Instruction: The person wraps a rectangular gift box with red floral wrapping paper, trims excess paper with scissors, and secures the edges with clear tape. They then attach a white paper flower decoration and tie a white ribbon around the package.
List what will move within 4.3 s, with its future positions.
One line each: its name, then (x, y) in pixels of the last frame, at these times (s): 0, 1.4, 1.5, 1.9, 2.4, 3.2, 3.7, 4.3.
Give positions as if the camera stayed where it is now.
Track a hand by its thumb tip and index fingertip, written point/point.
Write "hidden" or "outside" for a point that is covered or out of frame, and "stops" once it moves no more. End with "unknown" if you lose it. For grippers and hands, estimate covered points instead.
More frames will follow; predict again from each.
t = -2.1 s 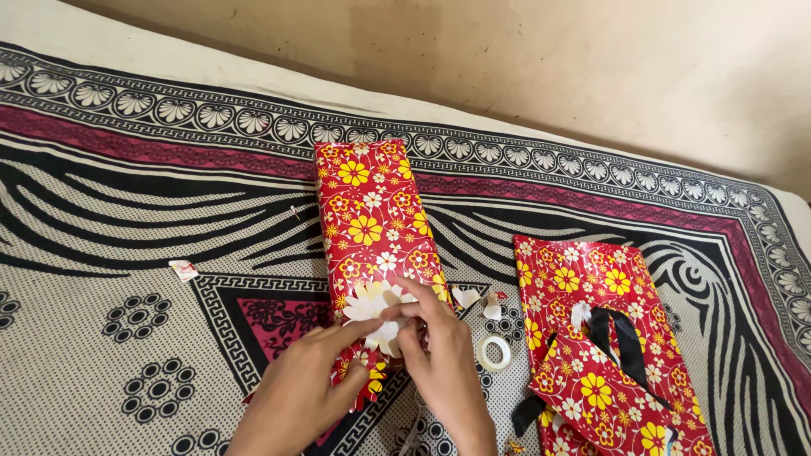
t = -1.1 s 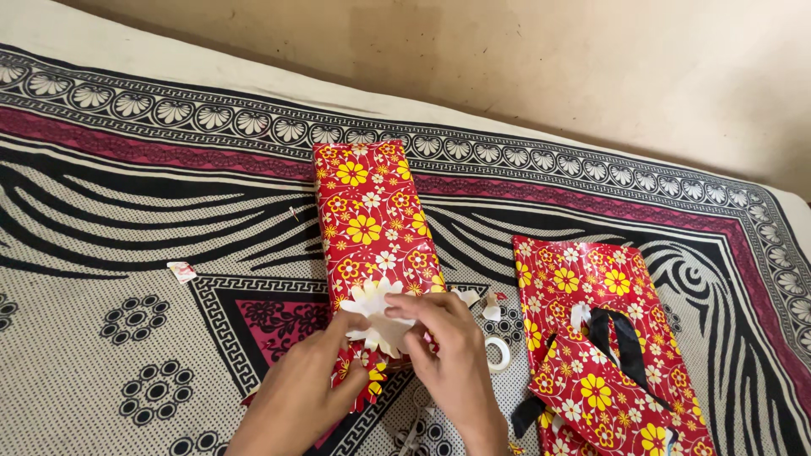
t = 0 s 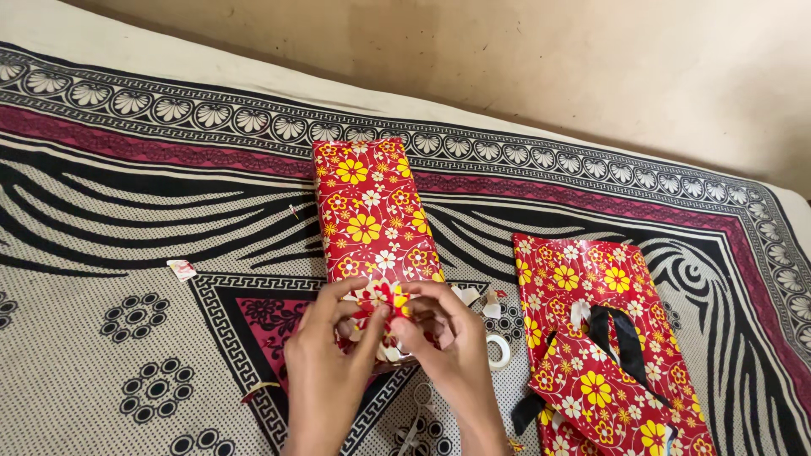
left hand: (383, 310)/(359, 281) (354, 309)/(348, 296) (355, 312)/(346, 297) (371, 313)/(349, 292) (377, 322)/(354, 289) (370, 318)/(337, 282) (375, 315)/(299, 265) (380, 319)/(302, 263)
right hand: (398, 323)/(403, 291) (405, 312)/(418, 289) (398, 315)/(411, 292) (393, 319)/(407, 290) (393, 319)/(406, 291) (404, 352)/(383, 314) (410, 355)/(383, 320) (421, 346)/(397, 317)

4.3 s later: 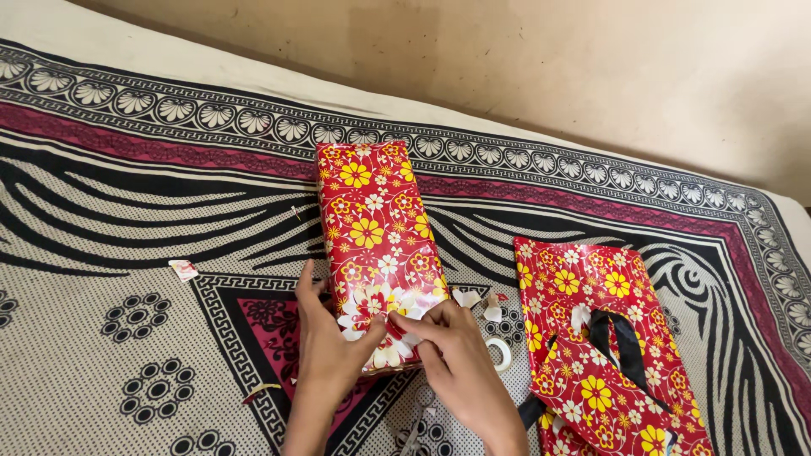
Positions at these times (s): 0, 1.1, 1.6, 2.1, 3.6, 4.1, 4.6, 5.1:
small metal scissors: (416, 427) (416, 427) (416, 427) (416, 427) (470, 321) (573, 327) (625, 352) (650, 343)
piece of red floral wrapping paper with white back: (593, 394) (593, 394) (593, 394) (593, 394) (593, 394) (593, 394) (541, 374) (544, 302)
left hand: (381, 319)/(303, 262) (377, 311)/(291, 266) (375, 309)/(295, 263) (369, 308)/(304, 267) (457, 362)/(443, 307) (574, 345)/(577, 314) (576, 354)/(553, 313) (551, 319)/(558, 294)
right hand: (422, 346)/(398, 317) (470, 316)/(449, 288) (537, 318)/(528, 295) (490, 346)/(483, 323) (545, 337)/(548, 334) (583, 336)/(575, 310) (623, 346)/(614, 348) (691, 370)/(592, 342)

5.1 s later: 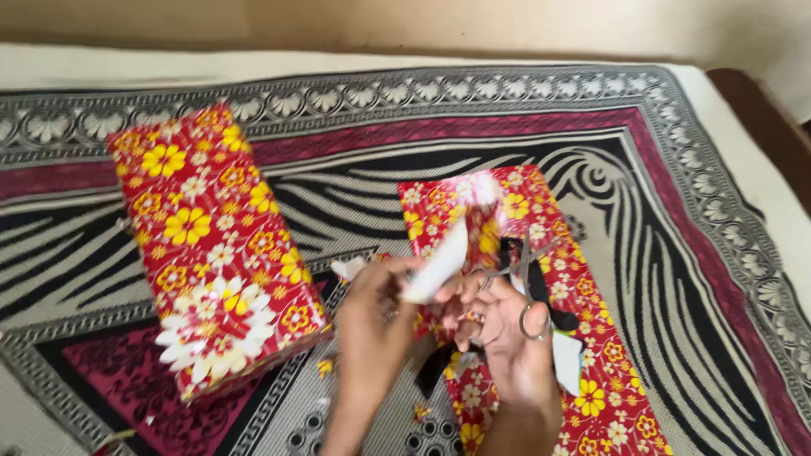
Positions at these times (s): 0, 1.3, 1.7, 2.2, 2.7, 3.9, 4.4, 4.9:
small metal scissors: (523, 285) (335, 331) (337, 327) (337, 307) (339, 288) (347, 289) (349, 282) (355, 275)
piece of red floral wrapping paper with white back: (444, 260) (288, 227) (251, 238) (237, 226) (241, 232) (282, 233) (302, 237) (314, 243)
left hand: (419, 290)/(421, 260) (224, 261)/(225, 247) (245, 262)/(245, 249) (235, 248)/(239, 237) (241, 253)/(250, 253) (272, 258)/(277, 299) (294, 267)/(275, 315) (313, 275)/(261, 322)
right hand: (551, 311)/(468, 301) (305, 365)/(311, 378) (312, 357)/(316, 374) (313, 343)/(326, 372) (313, 323)/(334, 360) (312, 329)/(334, 346) (318, 322)/(338, 339) (323, 308)/(354, 334)

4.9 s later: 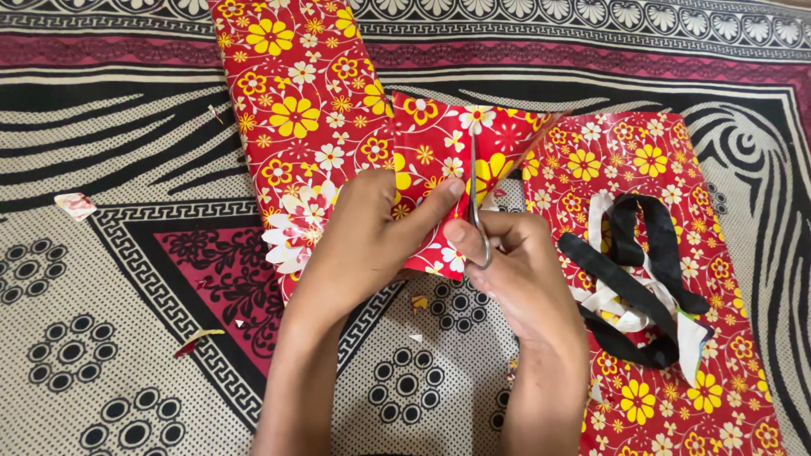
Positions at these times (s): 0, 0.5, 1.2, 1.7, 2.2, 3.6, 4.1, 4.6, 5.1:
small metal scissors: (474, 205) (482, 219) (505, 212) (529, 219) (508, 225) hidden hidden hidden hidden
piece of red floral wrapping paper with white back: (437, 158) (445, 170) (459, 204) (449, 193) (436, 174) (452, 228) (428, 179) (448, 181) (451, 181)
left hand: (456, 188)/(385, 229) (466, 195)/(428, 234) (471, 214)/(436, 235) (448, 191)/(435, 216) (442, 181)/(429, 186) (429, 208)/(442, 158) (429, 165)/(421, 144) (438, 184)/(426, 158) (438, 187)/(429, 162)
right hand: (458, 229)/(475, 267) (478, 246)/(480, 273) (494, 226)/(495, 268) (511, 224)/(523, 229) (511, 257)/(524, 242) (497, 213)/(483, 212) (451, 209)/(456, 189) (471, 203)/(488, 174) (471, 201)/(483, 176)

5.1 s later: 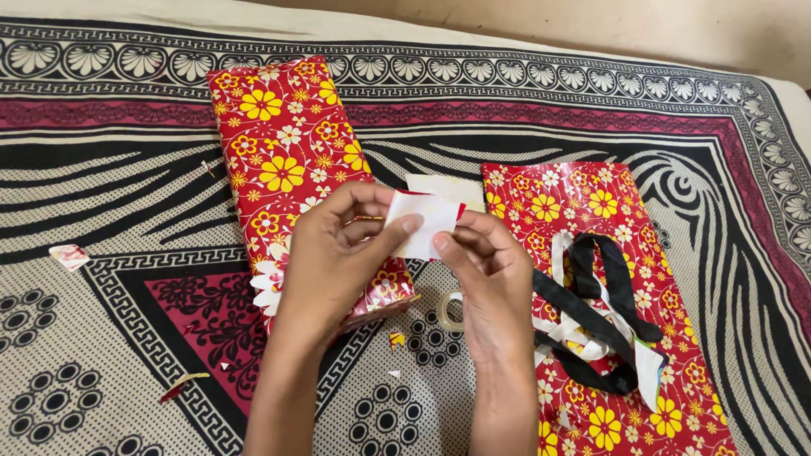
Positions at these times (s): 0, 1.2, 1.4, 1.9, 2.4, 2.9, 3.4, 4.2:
piece of red floral wrapping paper with white back: (423, 224) (434, 235) (439, 238) (443, 236) (446, 252) (439, 251) (441, 254) (429, 256)
left hand: (411, 230)/(402, 208) (409, 233)/(409, 220) (419, 238)/(414, 222) (408, 225)/(414, 221) (405, 228)/(424, 230) (401, 227)/(418, 225) (419, 231)/(424, 227) (415, 222)/(418, 224)
right hand: (442, 241)/(452, 219) (492, 223)/(474, 213) (440, 233)/(444, 216) (435, 250)/(444, 220) (451, 258)/(441, 231) (454, 260)/(433, 225) (451, 232)/(445, 228) (434, 246)/(436, 256)

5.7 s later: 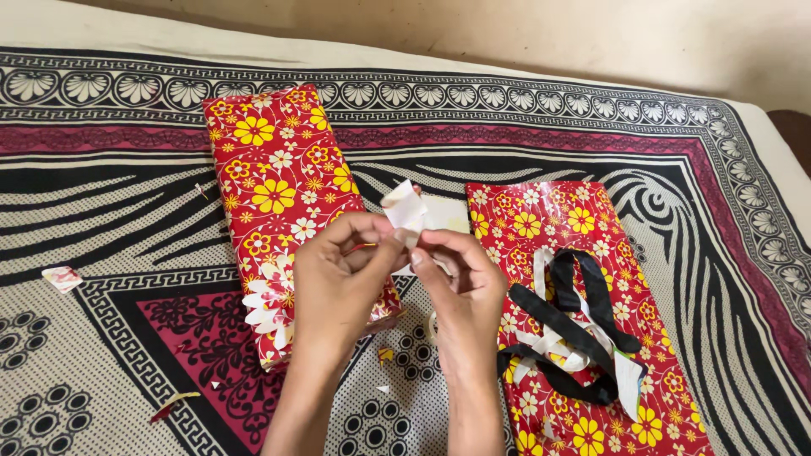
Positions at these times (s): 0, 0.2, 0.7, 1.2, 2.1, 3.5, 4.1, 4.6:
piece of red floral wrapping paper with white back: (405, 213) (417, 212) (414, 219) (398, 215) (397, 220) (389, 243) (461, 246) (451, 239)
left hand: (400, 237)/(397, 228) (410, 240)/(404, 215) (414, 247)/(406, 226) (410, 242)/(407, 232) (397, 240)/(387, 202) (388, 226)/(395, 239) (452, 265)/(458, 255) (436, 257)/(443, 254)
right hand: (417, 258)/(425, 236) (428, 253)/(440, 227) (426, 255)/(431, 245) (424, 253)/(430, 237) (415, 258)/(416, 240) (401, 282)/(395, 287) (471, 288)/(465, 286) (454, 309)/(466, 300)

